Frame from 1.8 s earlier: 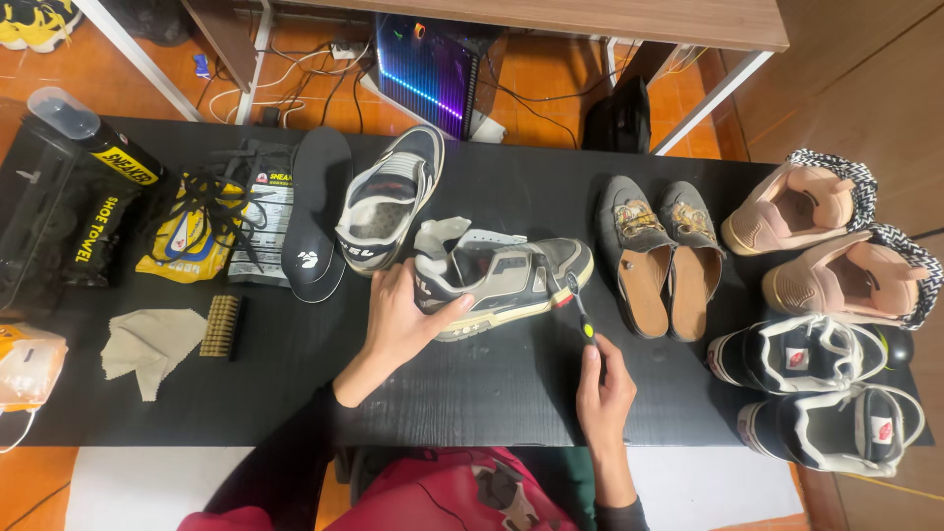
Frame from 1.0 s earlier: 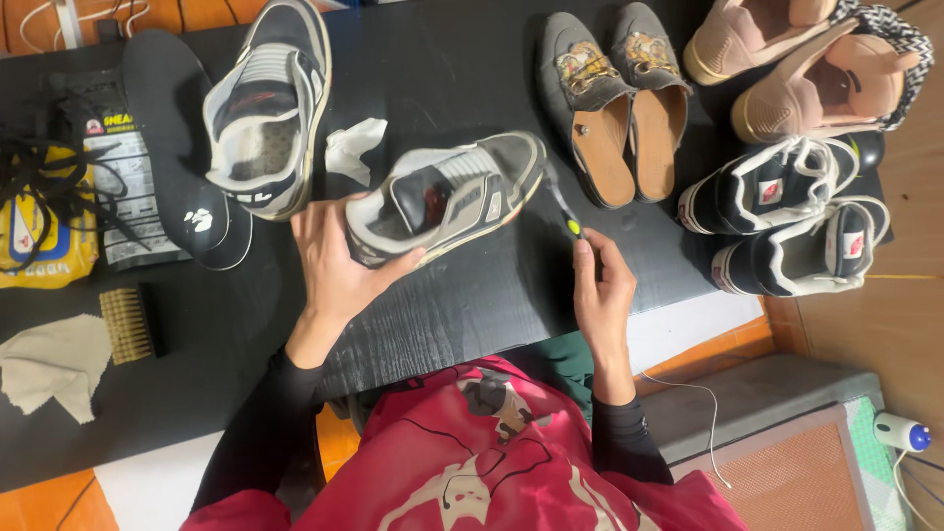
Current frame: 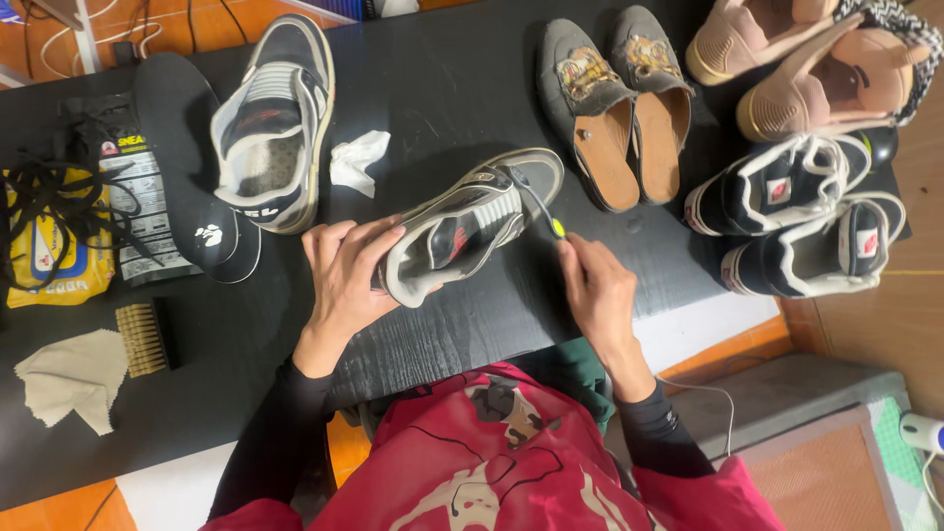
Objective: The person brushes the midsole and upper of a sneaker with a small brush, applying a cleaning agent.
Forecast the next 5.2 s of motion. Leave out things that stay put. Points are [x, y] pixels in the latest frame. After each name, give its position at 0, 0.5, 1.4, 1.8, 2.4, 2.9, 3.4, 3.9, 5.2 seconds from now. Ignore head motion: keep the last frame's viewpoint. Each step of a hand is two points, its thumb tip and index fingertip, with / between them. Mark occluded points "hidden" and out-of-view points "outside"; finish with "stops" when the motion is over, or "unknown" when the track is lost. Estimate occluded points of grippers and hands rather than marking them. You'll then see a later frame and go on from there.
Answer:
black, grey and white sneaker: [469, 224] [462, 228] [461, 226] [462, 236] [454, 236] [460, 232] stops
grey and neon green toothbrush: [553, 223] [576, 228] [519, 265] [543, 225] [514, 228] [475, 266] [486, 248] [517, 228] [529, 220]
left hand: [433, 278]/[395, 226] [422, 274]/[432, 278] [430, 285]/[449, 282] [426, 285]/[452, 286] [415, 281]/[450, 283] [416, 274]/[454, 279] [408, 278]/[450, 282] [409, 277]/[451, 280] [417, 276]/[446, 283]
right hand: [570, 237]/[574, 230] [587, 246]/[590, 238] [553, 271]/[557, 259] [557, 261]/[565, 249] [533, 267]/[538, 256] [500, 276]/[508, 262] [518, 276]/[524, 261] [547, 250]/[555, 235] [545, 244]/[557, 235]

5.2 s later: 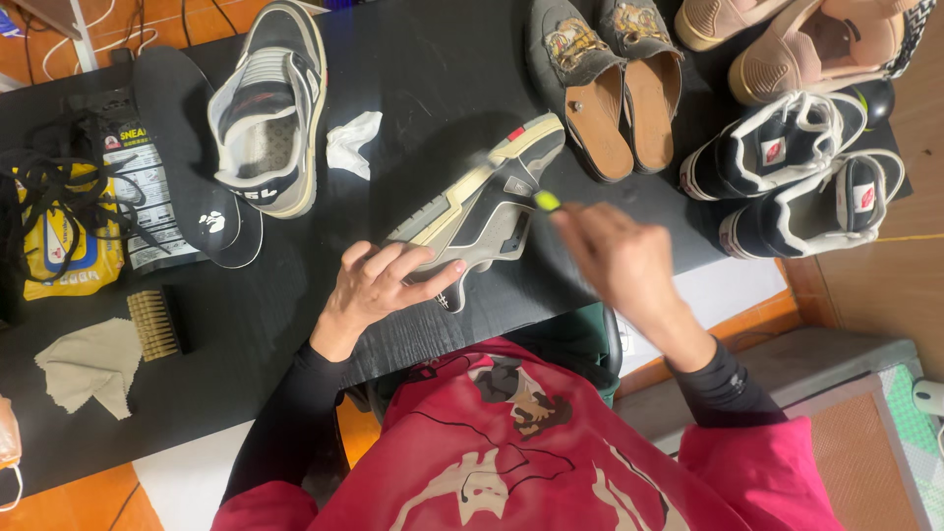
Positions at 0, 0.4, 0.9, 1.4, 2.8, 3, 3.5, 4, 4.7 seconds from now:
grey and neon green toothbrush: [541, 198] [563, 179] [512, 223] [508, 220] [562, 175] [593, 153] [578, 167] [595, 158] [599, 160]
left hand: [435, 261]/[463, 264] [432, 258]/[461, 260] [423, 257]/[461, 260] [419, 257]/[459, 261] [417, 250]/[456, 258] [416, 249]/[456, 259] [414, 249]/[453, 256] [409, 246]/[450, 254] [406, 245]/[444, 250]
right hand: [557, 220]/[569, 212] [577, 205]/[586, 196] [538, 244]/[544, 233] [530, 239]/[538, 226] [581, 196]/[587, 183] [602, 177]/[611, 170] [593, 188]/[598, 176] [603, 186]/[608, 179] [604, 186]/[615, 178]

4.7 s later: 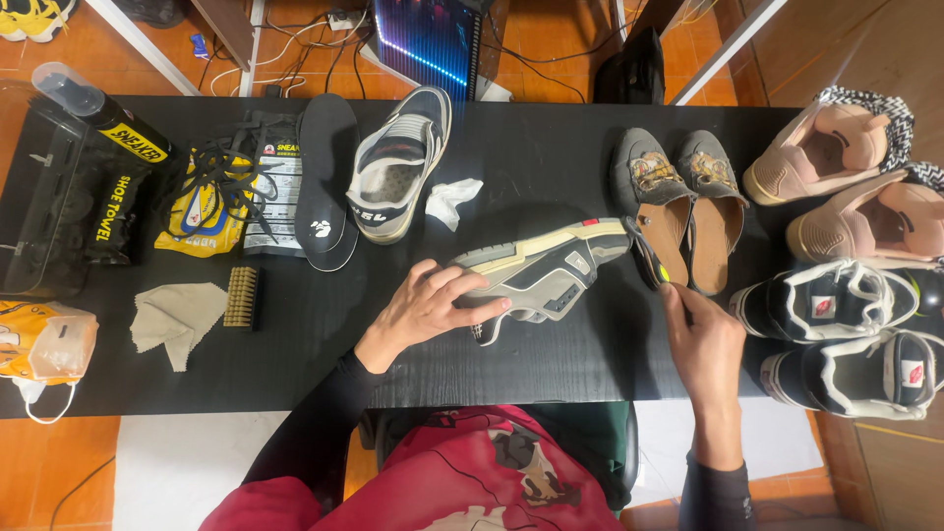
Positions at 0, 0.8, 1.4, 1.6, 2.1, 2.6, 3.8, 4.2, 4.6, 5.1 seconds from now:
grey and neon green toothbrush: [661, 268] [658, 271] [649, 274] [636, 285] [635, 280] [625, 283] [634, 274] [637, 274] [623, 286] [646, 284]
right hand: [662, 291]/[672, 288] [664, 291]/[670, 285] [654, 297]/[661, 292] [649, 303]/[654, 295] [646, 304]/[652, 297] [636, 307]/[642, 303] [644, 292]/[649, 291] [650, 290]/[656, 287] [633, 307]/[638, 300] [645, 305]/[648, 299]

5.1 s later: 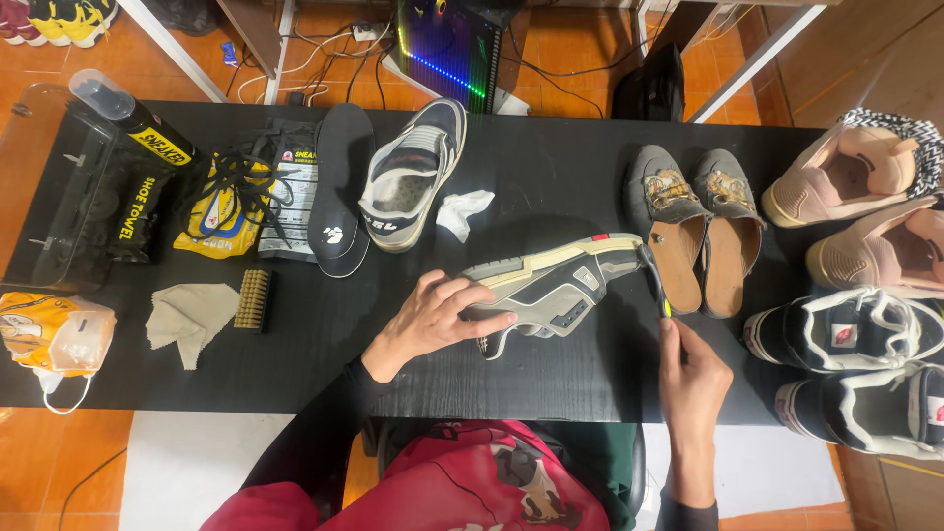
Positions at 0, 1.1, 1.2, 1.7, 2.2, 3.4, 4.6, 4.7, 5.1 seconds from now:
grey and neon green toothbrush: [664, 302] [669, 306] [646, 311] [666, 299] [659, 299] [652, 302] [656, 291] [657, 291] [638, 305]

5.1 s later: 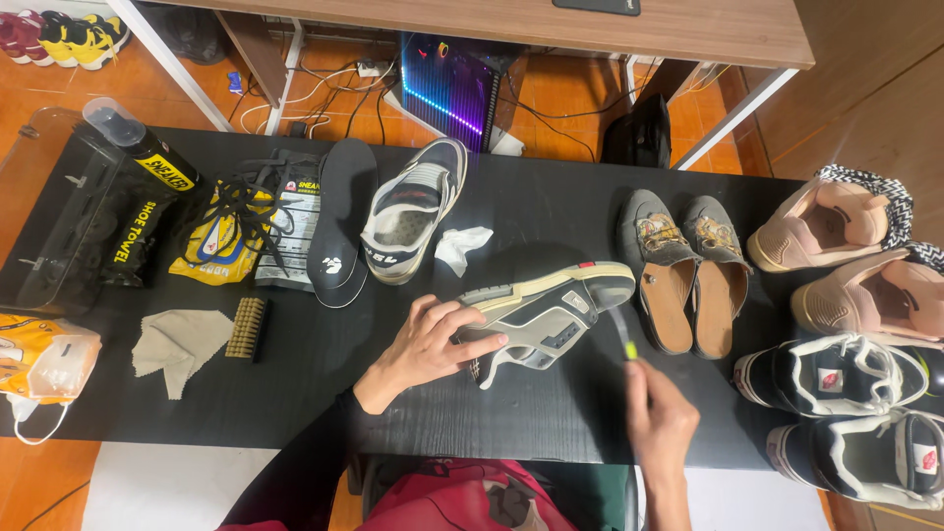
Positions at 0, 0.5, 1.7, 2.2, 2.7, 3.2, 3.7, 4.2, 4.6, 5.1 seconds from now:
grey and neon green toothbrush: [628, 345] [647, 332] [644, 342] [629, 334] [647, 330] [627, 334] [647, 335] [622, 342] [622, 338] [644, 330]
left hand: [477, 341]/[507, 337] [481, 339]/[509, 335] [483, 346]/[507, 334] [488, 349]/[507, 330] [478, 345]/[501, 325] [473, 344]/[500, 322] stops

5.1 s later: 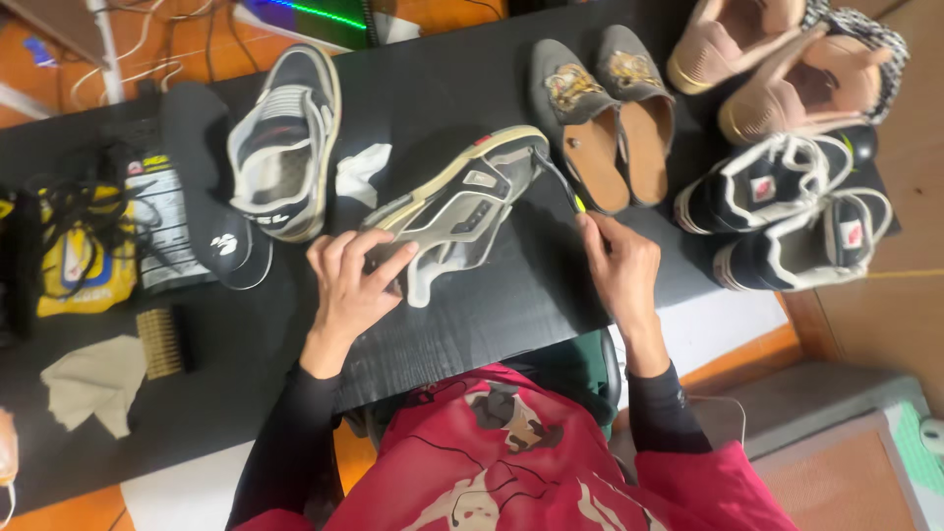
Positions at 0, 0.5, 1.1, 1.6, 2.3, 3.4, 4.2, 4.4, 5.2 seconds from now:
black, grey and white sneaker: [457, 211] [466, 214] [467, 225] [468, 230] [470, 235] [440, 208] [421, 208] [418, 209] [428, 210]
grey and neon green toothbrush: [575, 199] [537, 243] [503, 256] [488, 247] [480, 239] [578, 220] [581, 238] [591, 240] [585, 249]
left hand: [393, 262]/[413, 241] [413, 265]/[436, 262] [412, 274]/[453, 273] [409, 275]/[451, 275] [410, 282]/[454, 281] [429, 272]/[387, 231] [428, 261]/[362, 244] [424, 271]/[359, 251] [397, 292]/[394, 273]
right hand: [581, 221]/[585, 216] [557, 252]/[565, 247] [522, 266]/[530, 260] [496, 270]/[511, 270] [494, 265]/[516, 266] [587, 240]/[584, 243] [589, 256]/[583, 259] [599, 260]/[593, 261] [596, 271]/[592, 269]

